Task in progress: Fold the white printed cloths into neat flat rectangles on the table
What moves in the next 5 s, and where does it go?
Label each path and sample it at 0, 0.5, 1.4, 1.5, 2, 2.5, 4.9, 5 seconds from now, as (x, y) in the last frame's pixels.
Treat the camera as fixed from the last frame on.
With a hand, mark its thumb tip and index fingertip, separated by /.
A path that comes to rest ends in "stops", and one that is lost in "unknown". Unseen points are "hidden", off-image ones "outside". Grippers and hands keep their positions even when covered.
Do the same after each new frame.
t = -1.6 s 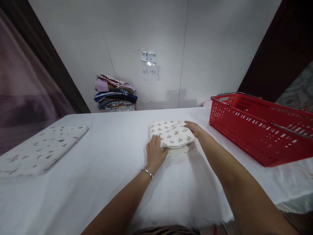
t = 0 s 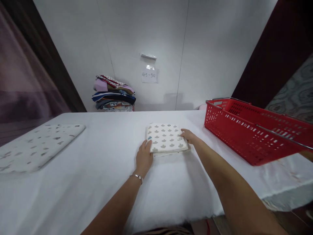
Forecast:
cream cloth with gray repeating print: (167, 138) (166, 138) (166, 137) (166, 137) (165, 138) (165, 138) (142, 151) (140, 149)
left hand: (149, 153)/(151, 141) (150, 151)/(156, 143) (153, 151)/(157, 143) (153, 151)/(157, 143) (153, 151)/(157, 144) (153, 151)/(157, 144) (124, 139)/(116, 133) (124, 137)/(116, 131)
right hand: (179, 135)/(180, 128) (179, 135)/(181, 126) (185, 138)/(186, 138) (187, 139)/(187, 138) (179, 134)/(183, 134) (179, 131)/(182, 131) (156, 145)/(158, 143) (155, 149)/(157, 145)

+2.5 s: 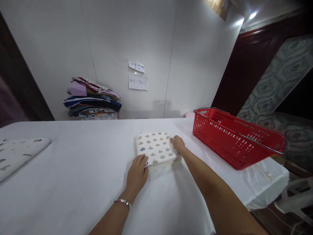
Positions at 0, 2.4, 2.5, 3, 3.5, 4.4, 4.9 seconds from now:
cream cloth with gray repeating print: (156, 149) (130, 167) (129, 166) (127, 167) (127, 167) (125, 171) (125, 171)
left hand: (144, 166)/(149, 158) (108, 154)/(98, 147) (108, 152)/(98, 145) (127, 172)/(122, 160) (126, 177)/(121, 165) (98, 197)/(97, 196) (98, 204)/(94, 196)
right hand: (171, 140)/(174, 141) (147, 159)/(149, 155) (146, 163)/(148, 159) (133, 150)/(137, 138) (132, 155)/(137, 146) (122, 193)/(118, 193) (106, 198)/(103, 197)

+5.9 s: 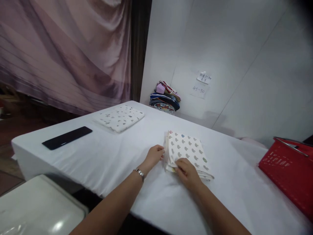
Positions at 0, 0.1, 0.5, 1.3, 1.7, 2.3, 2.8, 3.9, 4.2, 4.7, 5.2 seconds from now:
left hand: (164, 152)/(164, 151) (164, 150)/(165, 149) (165, 138)/(166, 137) (168, 136)/(171, 137) unknown
right hand: (177, 166)/(174, 167) (175, 169)/(172, 169) (181, 141)/(179, 141) (188, 144)/(191, 139) (188, 144)/(190, 139) (186, 143)/(189, 138) (186, 143)/(189, 138) (186, 143)/(189, 138) (187, 142)/(189, 138) (192, 145)/(193, 141) (205, 160)/(202, 160)

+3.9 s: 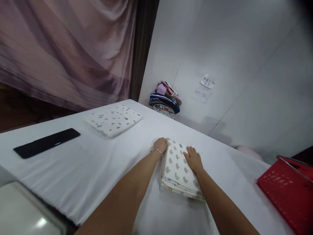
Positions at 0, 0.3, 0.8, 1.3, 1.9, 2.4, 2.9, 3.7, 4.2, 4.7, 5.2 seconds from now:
cream cloth with gray repeating print: (179, 168) (179, 168) (181, 167) (182, 165) (183, 159) (182, 159) (182, 159) (184, 161) (184, 160) (183, 162) (180, 161)
right hand: (185, 153)/(188, 148) (186, 153)/(188, 147) (191, 157)/(192, 152) (205, 176)/(201, 175) (201, 186)/(198, 177) (197, 188)/(199, 172) (200, 183)/(202, 173) (191, 185)/(188, 179) (190, 184)/(186, 183) (191, 182)/(186, 183) (185, 189)/(181, 180)

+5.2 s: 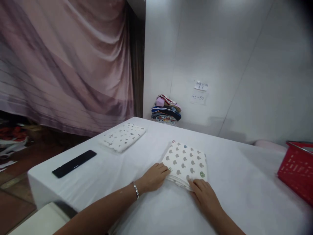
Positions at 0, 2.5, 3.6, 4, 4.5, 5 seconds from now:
cream cloth with gray repeating print: (185, 164) (186, 165) (181, 159) stops
left hand: (165, 177)/(171, 174) (176, 151)/(170, 151) (180, 158)/(179, 150) (184, 168)/(183, 159) (186, 170)/(185, 160) (188, 171)/(186, 161)
right hand: (194, 191)/(189, 182) (201, 166)/(209, 160) unknown

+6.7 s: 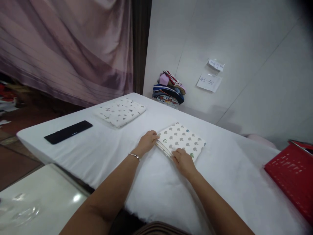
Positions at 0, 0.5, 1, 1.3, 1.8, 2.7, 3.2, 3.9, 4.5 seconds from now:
left hand: (156, 139)/(159, 139) (158, 140)/(161, 139) (158, 141)/(161, 141) (157, 143)/(162, 141) (160, 144)/(164, 142) (159, 143)/(160, 145) (161, 142)/(162, 143) (159, 144)/(160, 146) (161, 147)/(166, 145)
right hand: (173, 156)/(171, 156) (175, 155)/(172, 155) (177, 159)/(173, 154) (176, 158)/(173, 153) (180, 154)/(175, 152) (174, 159)/(172, 156) (179, 156)/(174, 152) (176, 159)/(171, 154) (174, 159)/(170, 154)

